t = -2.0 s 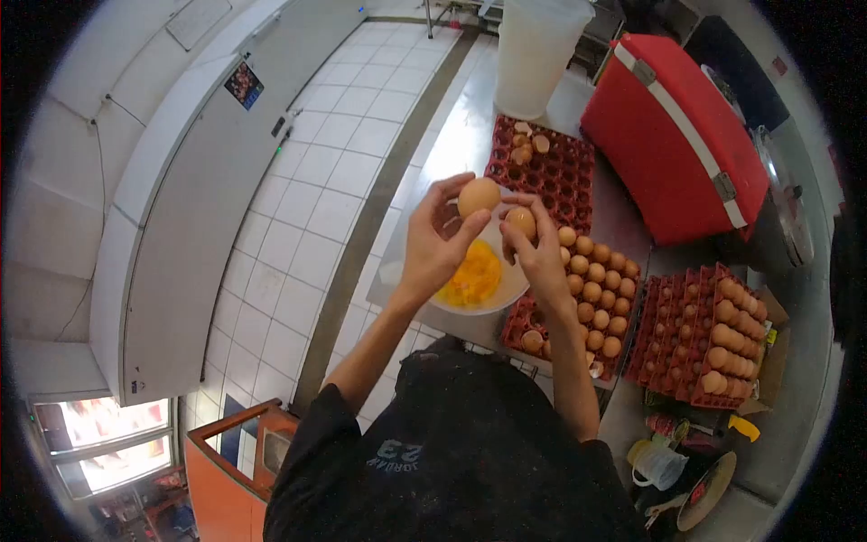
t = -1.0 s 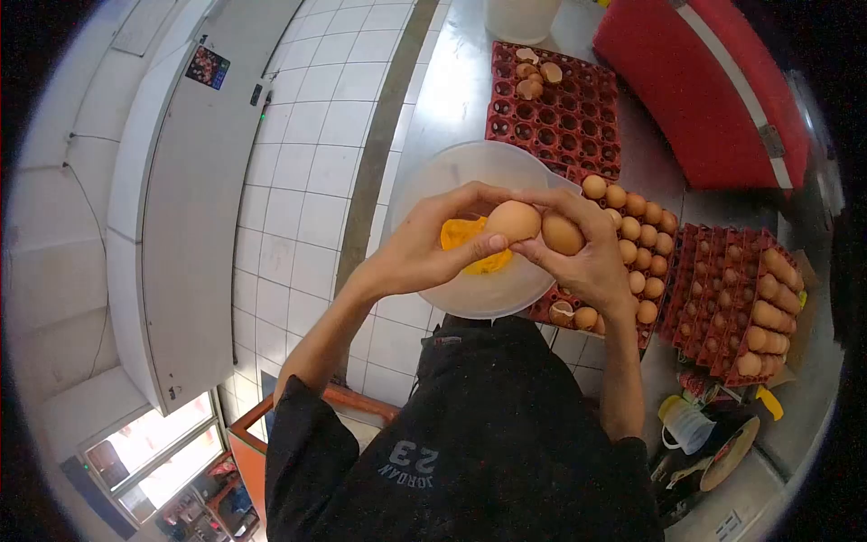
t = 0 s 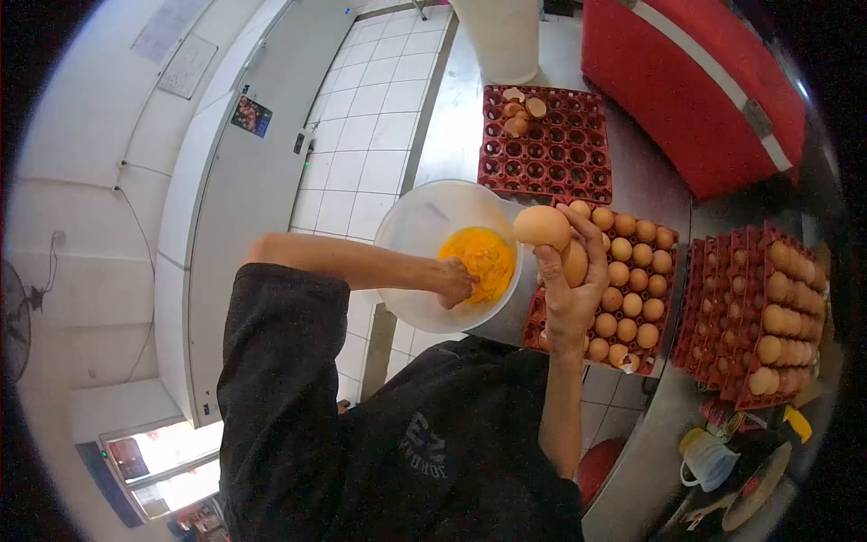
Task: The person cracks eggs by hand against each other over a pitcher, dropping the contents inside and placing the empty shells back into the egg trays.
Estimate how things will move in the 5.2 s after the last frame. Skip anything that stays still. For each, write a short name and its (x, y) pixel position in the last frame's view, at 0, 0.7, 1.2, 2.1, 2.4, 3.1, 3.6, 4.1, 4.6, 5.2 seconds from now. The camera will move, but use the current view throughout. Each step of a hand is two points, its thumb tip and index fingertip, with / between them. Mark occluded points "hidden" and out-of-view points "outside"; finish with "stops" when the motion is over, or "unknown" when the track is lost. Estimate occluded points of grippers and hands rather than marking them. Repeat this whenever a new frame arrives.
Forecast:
brown egg: (574, 262) (561, 259) (599, 212) (658, 355) (637, 342) (595, 286) (484, 269) (475, 276) (543, 337) (667, 352)
brown egg: (540, 228) (534, 218) (577, 180) (558, 147) stops
brown egg: hidden hidden hidden hidden (583, 317) (501, 255) (458, 250) (452, 251) (494, 299) (556, 313)
left hand: (445, 293)/(464, 295) (458, 285)/(466, 268) (412, 222)/(455, 177) (597, 325)/(589, 300) (596, 325)/(584, 287) (515, 291)/(490, 232) (453, 271)/(430, 229) (436, 274)/(435, 231) (486, 327)/(502, 283) (611, 335)/(621, 316)
right hand: (529, 243)/(553, 210) (517, 238)/(547, 198) (569, 180)/(580, 168) (676, 334)/(662, 331) (656, 317)/(643, 320) (615, 282)/(597, 250) (483, 263)/(475, 232) (449, 274)/(445, 228) (520, 334)/(529, 293) (664, 332)/(665, 330)

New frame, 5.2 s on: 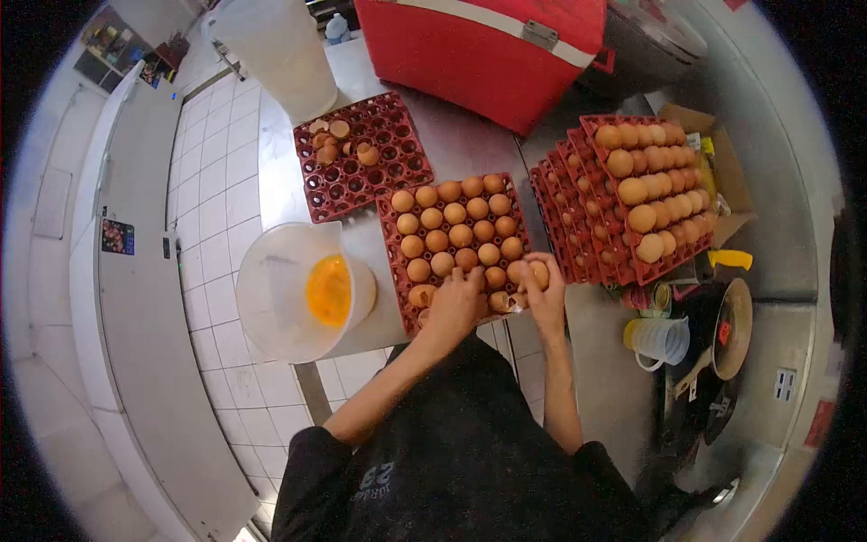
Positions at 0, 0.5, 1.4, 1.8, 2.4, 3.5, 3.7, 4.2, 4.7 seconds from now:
brown egg: (536, 275) (518, 285) (310, 282) (299, 295) (306, 295) (532, 307) (527, 295) (299, 287) (295, 290)
brown egg: (470, 284) (469, 286) (265, 280) (270, 295) (274, 293) (452, 290) stops
brown egg: (496, 276) (496, 276) (496, 276) (496, 276) (496, 276) (498, 276) (461, 246) (281, 293) (277, 296)
left hand: (479, 288)/(479, 269) (478, 297)/(478, 265) (264, 285)/(240, 262) (271, 311)/(252, 276) (271, 311)/(264, 284) (508, 280)/(505, 241) (461, 263)/(457, 219) (281, 305)/(253, 280) (258, 310)/(247, 274)
right hand: (522, 261)/(525, 258) (509, 265)/(506, 266) (299, 273)/(291, 252) (282, 304)/(262, 274) (297, 295)/(266, 269) (532, 286)/(530, 292) (537, 269)/(529, 270) (303, 278)/(293, 263) (278, 311)/(257, 279)

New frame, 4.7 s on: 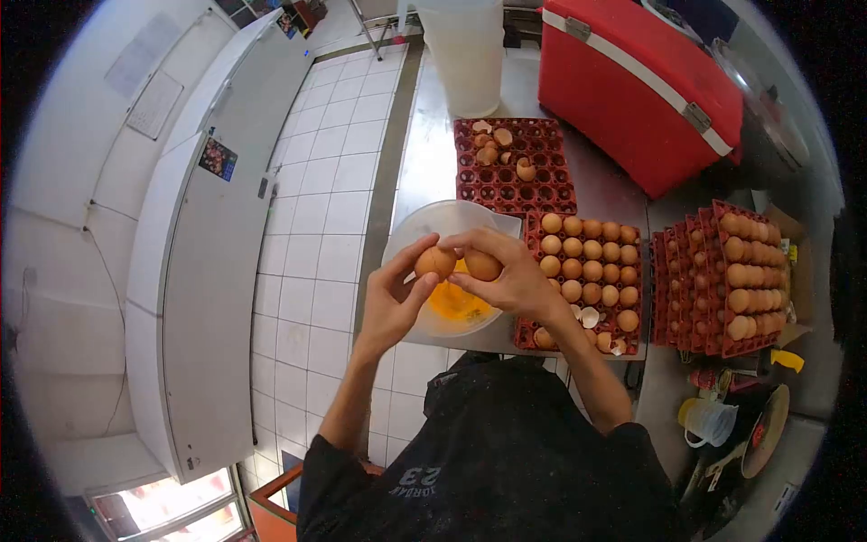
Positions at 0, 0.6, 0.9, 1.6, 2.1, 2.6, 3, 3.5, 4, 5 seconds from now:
brown egg: (482, 263) (487, 259) (491, 264) (498, 257) (639, 330) (653, 341) (659, 319) (500, 264) (468, 270) (626, 330)
brown egg: (435, 264) (439, 243) (438, 248) (443, 255) (598, 311) (591, 317) stops
brown egg: (627, 320) (627, 320) (627, 320) (627, 320) (627, 319) (628, 318) (649, 291) (456, 252) (428, 269) (598, 317)
left hand: (433, 269)/(427, 231) (432, 260)/(447, 212) (435, 266)/(452, 217) (442, 274)/(478, 230) (613, 323)/(616, 292) (630, 323)/(636, 308) (651, 296)/(648, 277) (433, 245)/(438, 229) (432, 283)/(424, 243) (594, 333)/(593, 296)
right hand: (454, 276)/(447, 238) (453, 261)/(446, 230) (463, 261)/(452, 237) (476, 266)/(467, 249) (621, 322)/(630, 302) (665, 318)/(652, 326) (674, 303)/(662, 298) (475, 275)/(469, 225) (439, 279)/(434, 247) (610, 327)/(615, 295)

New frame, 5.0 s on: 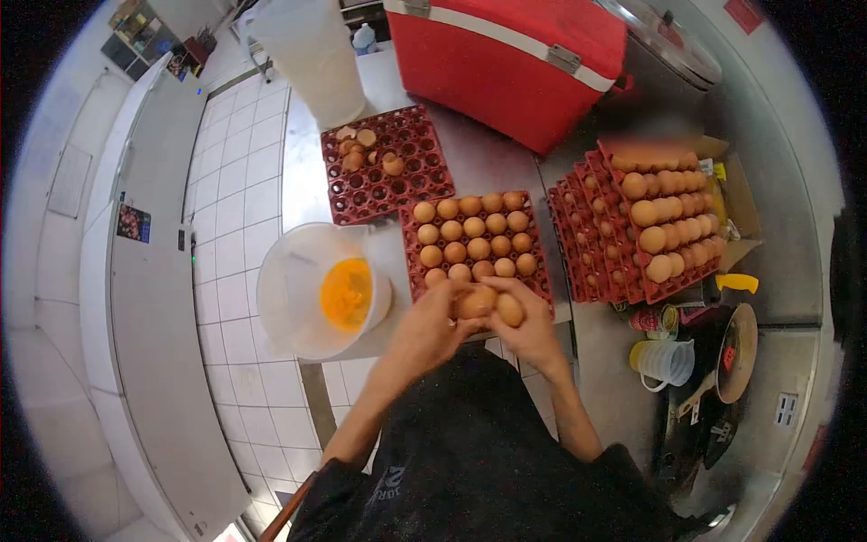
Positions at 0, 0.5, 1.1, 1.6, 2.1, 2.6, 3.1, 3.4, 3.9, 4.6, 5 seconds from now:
brown egg: (509, 309) (567, 292) (445, 256) (326, 286) (323, 284) (319, 282) (549, 288) (559, 275) (490, 258) (324, 282) (320, 277)
brown egg: (474, 302) (505, 295) (530, 289) stops
brown egg: hidden (526, 263) (402, 260) (293, 287) (269, 284) (283, 294) (527, 269) stops
brown egg: (504, 267) (504, 267) (504, 267) (504, 267) (504, 267) (504, 267) (506, 267) (507, 268) (422, 246) (283, 291) (281, 277)
left hand: (474, 320)/(464, 282) (529, 274)/(531, 258) (409, 269)/(372, 246) (283, 289)/(268, 265) (272, 299)/(261, 256) (282, 310)/(280, 268) (517, 281)/(516, 244) (506, 280)/(512, 258) (445, 253)/(415, 215) (290, 287)/(278, 261) (293, 290)/(279, 253)
right hand: (491, 309)/(486, 275) (554, 283)/(562, 271) (452, 246)/(436, 229) (307, 295)/(290, 259) (290, 296)/(265, 264) (303, 295)/(281, 278) (529, 283)/(533, 252) (547, 271)/(547, 247) (508, 234)/(484, 229) (307, 290)/(286, 262) (308, 284)/(284, 253)

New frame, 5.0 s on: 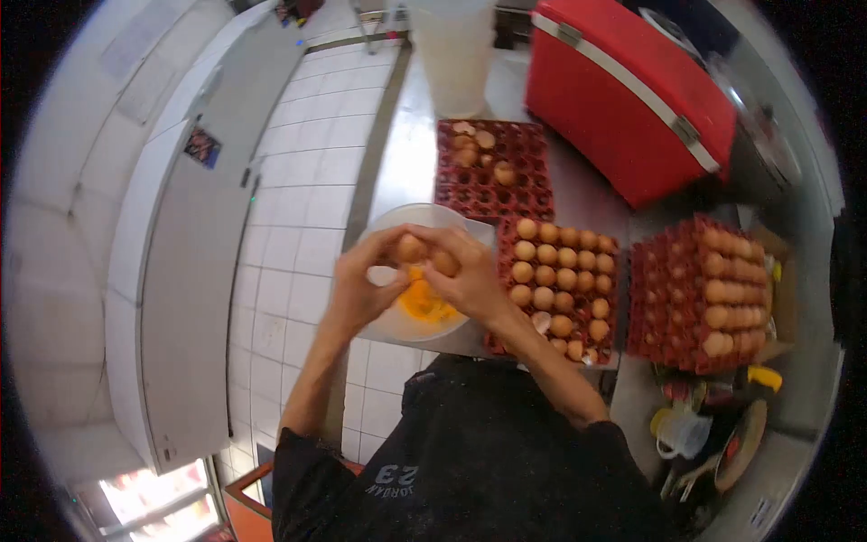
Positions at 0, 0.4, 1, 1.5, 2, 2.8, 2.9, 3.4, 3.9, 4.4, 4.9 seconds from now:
brown egg: (444, 260) (496, 270) (616, 345) (621, 334) (515, 253) (455, 258) (458, 264) (453, 264) (519, 296) (622, 311) (587, 287)
brown egg: (412, 248) (462, 262) (583, 319) stops
brown egg: (564, 302) (564, 302) (562, 301) (562, 300) (487, 249) (417, 245) (419, 248) (415, 254) (485, 281) (568, 300) (568, 300)
left hand: (405, 264)/(406, 223) (435, 279)/(466, 240) (570, 307)/(570, 299) (572, 304)/(572, 286) (494, 263)/(469, 225) (412, 245)/(405, 220) (414, 241)/(413, 218) (417, 266)/(414, 236) (475, 300)/(494, 267) (537, 297)/(531, 274) (539, 297)/(533, 268)
right hand: (427, 263)/(415, 225) (471, 282)/(475, 245) (606, 334)/(618, 317) (612, 315)/(612, 319) (518, 244)/(500, 227) (436, 259)/(434, 224) (434, 261)/(433, 225) (430, 265)/(426, 234) (498, 294)/(506, 266) (610, 300)/(618, 292) (594, 272)/(580, 269)

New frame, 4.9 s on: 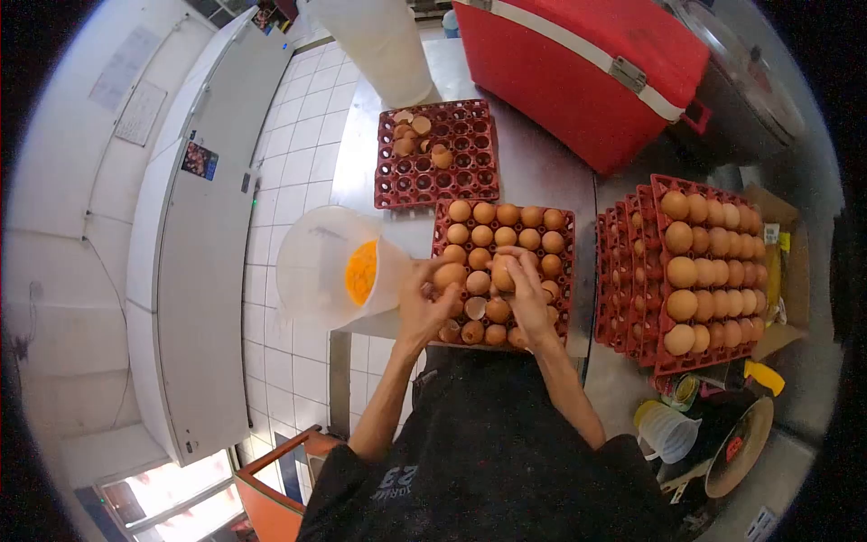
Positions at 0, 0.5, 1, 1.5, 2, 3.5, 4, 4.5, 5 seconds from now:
brown egg: (504, 272) (362, 260) (338, 250) (324, 250) hidden (439, 239) (327, 259) (291, 251) hidden
brown egg: (448, 278) (325, 263) (296, 263) (306, 270) (283, 265) (442, 283) stops
brown egg: (477, 282) (477, 282) (477, 282) hidden hidden (311, 312) (301, 275) (275, 272) (275, 293)
left hand: (455, 285)/(444, 255) (325, 273)/(298, 254) (302, 268)/(282, 245) (323, 261)/(309, 236) (295, 259)/(284, 235) (321, 313)/(271, 288) (291, 273)/(274, 248) (286, 262)/(278, 237) (281, 281)/(265, 264)
right hand: (509, 255)/(496, 252) (352, 263)/(343, 247) (323, 247)/(327, 227) (324, 264)/(315, 235) (306, 250)/(291, 229) (453, 225)/(427, 219) (314, 266)/(324, 245) (301, 267)/(303, 265) (315, 281)/(290, 271)

